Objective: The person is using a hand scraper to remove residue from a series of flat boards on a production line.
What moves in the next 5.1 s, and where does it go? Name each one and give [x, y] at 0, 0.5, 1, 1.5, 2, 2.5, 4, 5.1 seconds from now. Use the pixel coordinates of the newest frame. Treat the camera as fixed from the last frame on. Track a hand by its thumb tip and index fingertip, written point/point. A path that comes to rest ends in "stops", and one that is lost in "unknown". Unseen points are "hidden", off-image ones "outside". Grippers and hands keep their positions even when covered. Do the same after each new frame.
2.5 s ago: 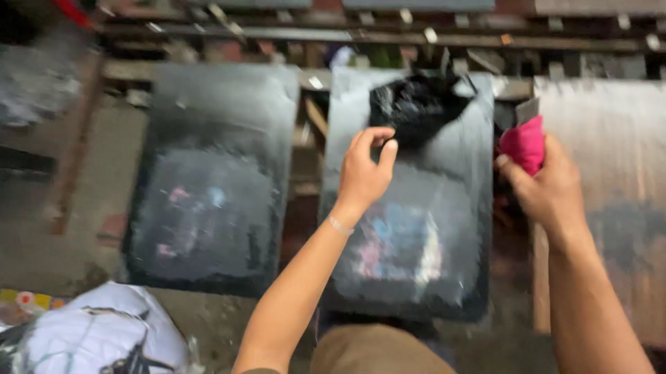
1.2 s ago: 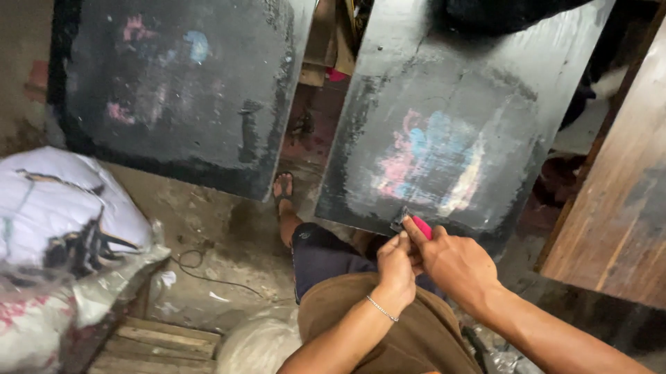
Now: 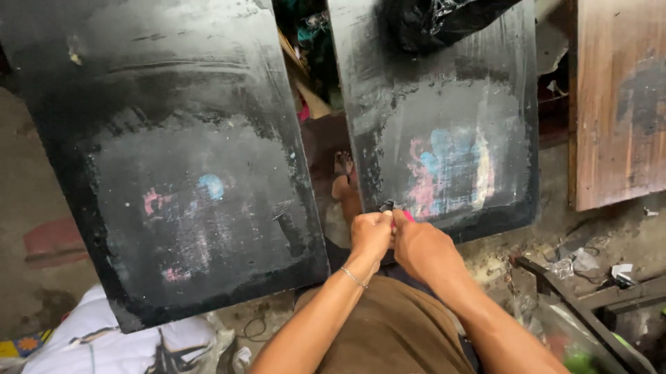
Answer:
scraper with pink-wrapped handle: [404, 216] [397, 163] [400, 143] [420, 267] [414, 215] [406, 99] [438, 199] [463, 234]
left hand: [394, 215]/[400, 228] [380, 163]/[385, 175] [385, 88]/[391, 107] [418, 274]/[422, 281] [409, 219]/[418, 225] [393, 113]/[404, 123] [424, 206]/[433, 211] [414, 119]/[411, 118]
right hand: [401, 241]/[401, 233] [395, 181]/[392, 176] [409, 161]/[406, 132] [424, 296]/[420, 263] [408, 234]/[411, 209] [406, 114]/[407, 117] [439, 222]/[433, 198] [468, 250]/[464, 216]

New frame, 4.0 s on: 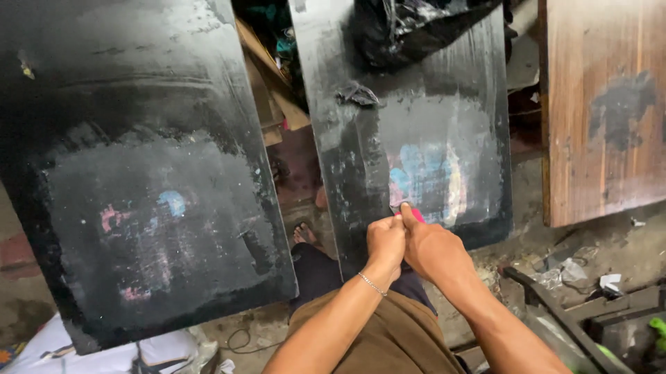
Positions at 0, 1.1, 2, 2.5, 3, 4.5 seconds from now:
scraper with pink-wrapped handle: [412, 214] [431, 252] [425, 213] [417, 97] [441, 208] [424, 85]
left hand: [400, 220]/[410, 226] [383, 134]/[382, 132] [412, 218]/[423, 223] [403, 104]/[419, 118] [398, 114]/[405, 111] [418, 94]/[427, 101]
right hand: [409, 239]/[406, 213] [436, 270]/[434, 234] [421, 237]/[421, 219] [410, 108]/[411, 115] [446, 225]/[440, 188] [434, 96]/[427, 88]

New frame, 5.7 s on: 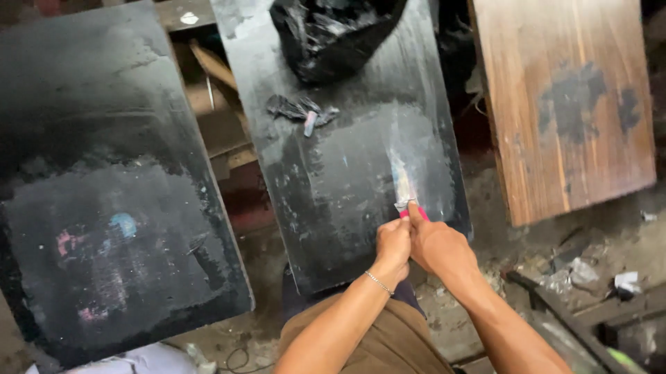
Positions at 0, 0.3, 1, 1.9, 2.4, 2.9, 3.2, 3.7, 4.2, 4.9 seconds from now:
scraper with pink-wrapped handle: [413, 213] [408, 158] [389, 164] [437, 221] [410, 93] [428, 203] [455, 260] [448, 218] [419, 76] [468, 231]
left hand: [408, 220]/[419, 227] [405, 170]/[417, 178] [335, 111]/[358, 110] [428, 228]/[439, 236] [408, 102]/[423, 113] [350, 118]/[361, 113] [395, 185]/[391, 200] [440, 223]/[445, 238] [410, 88]/[420, 89] [364, 164]/[367, 168]
right hand: [411, 240]/[413, 220] [409, 177]/[412, 174] [401, 183]/[388, 146] [435, 240]/[436, 220] [411, 105]/[408, 95] [434, 219]/[428, 179] [458, 275]/[457, 237] [453, 236]/[450, 212] [427, 88]/[423, 78] [469, 249]/[461, 218]

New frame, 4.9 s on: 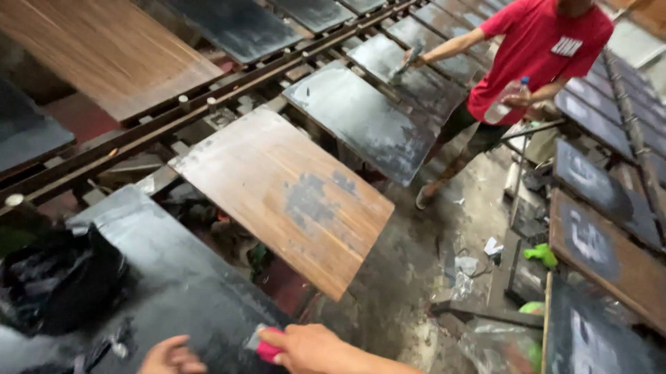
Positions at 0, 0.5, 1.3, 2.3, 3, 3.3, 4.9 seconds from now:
scraper with pink-wrapped handle: [266, 345] [296, 335] [192, 306] [217, 290] [241, 316] [255, 331] hidden
left hand: [186, 345]/[194, 346] [296, 343]/[304, 352] [113, 302]/[138, 294] [219, 293]/[224, 295] unknown
right hand: [271, 360]/[259, 338] [301, 353]/[292, 331] [196, 312]/[185, 293] [236, 313]/[228, 309] unknown

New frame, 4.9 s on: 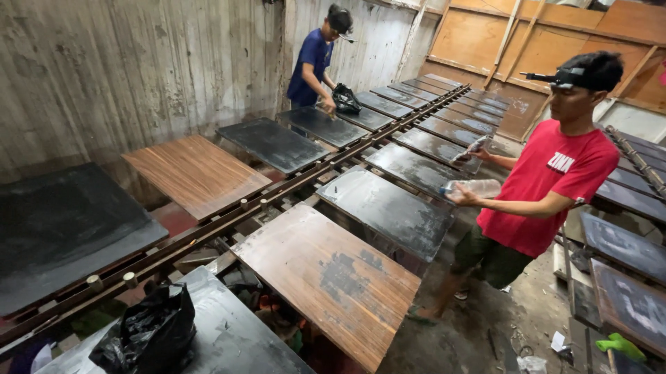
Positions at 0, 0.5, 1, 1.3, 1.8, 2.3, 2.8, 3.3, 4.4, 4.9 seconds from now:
scraper with pink-wrapped handle: hidden outside outside outside outside [239, 363] [255, 368] [246, 359] [188, 266] [186, 271]

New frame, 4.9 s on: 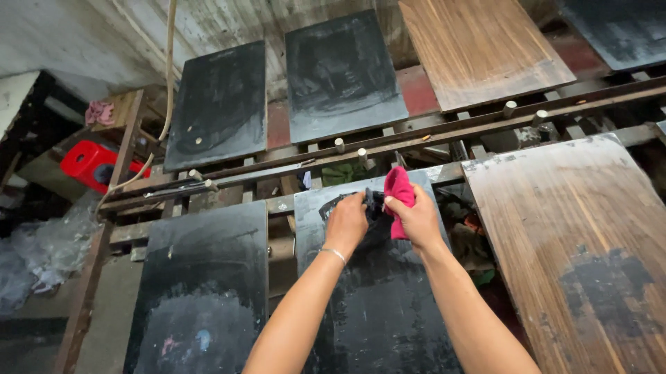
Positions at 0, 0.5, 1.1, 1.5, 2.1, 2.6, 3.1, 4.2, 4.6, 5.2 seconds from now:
scraper with pink-wrapped handle: [400, 197] [396, 194] [340, 184] [212, 216] [212, 357] outside outside outside outside outside
black plastic bag: [364, 218] [362, 218] [324, 221] [233, 234] [242, 243] [242, 243] [242, 243] [242, 243] [242, 243] hidden
left hand: [361, 206]/[363, 195] [343, 222]/[321, 207] [249, 196]/[240, 188] [137, 219]/[132, 210] [145, 362]/[154, 364] outside outside outside outside outside
right hand: [386, 199]/[394, 188] [385, 199]/[393, 184] [324, 195]/[322, 172] [198, 221]/[204, 207] [205, 372]/[217, 331] outside outside outside outside outside

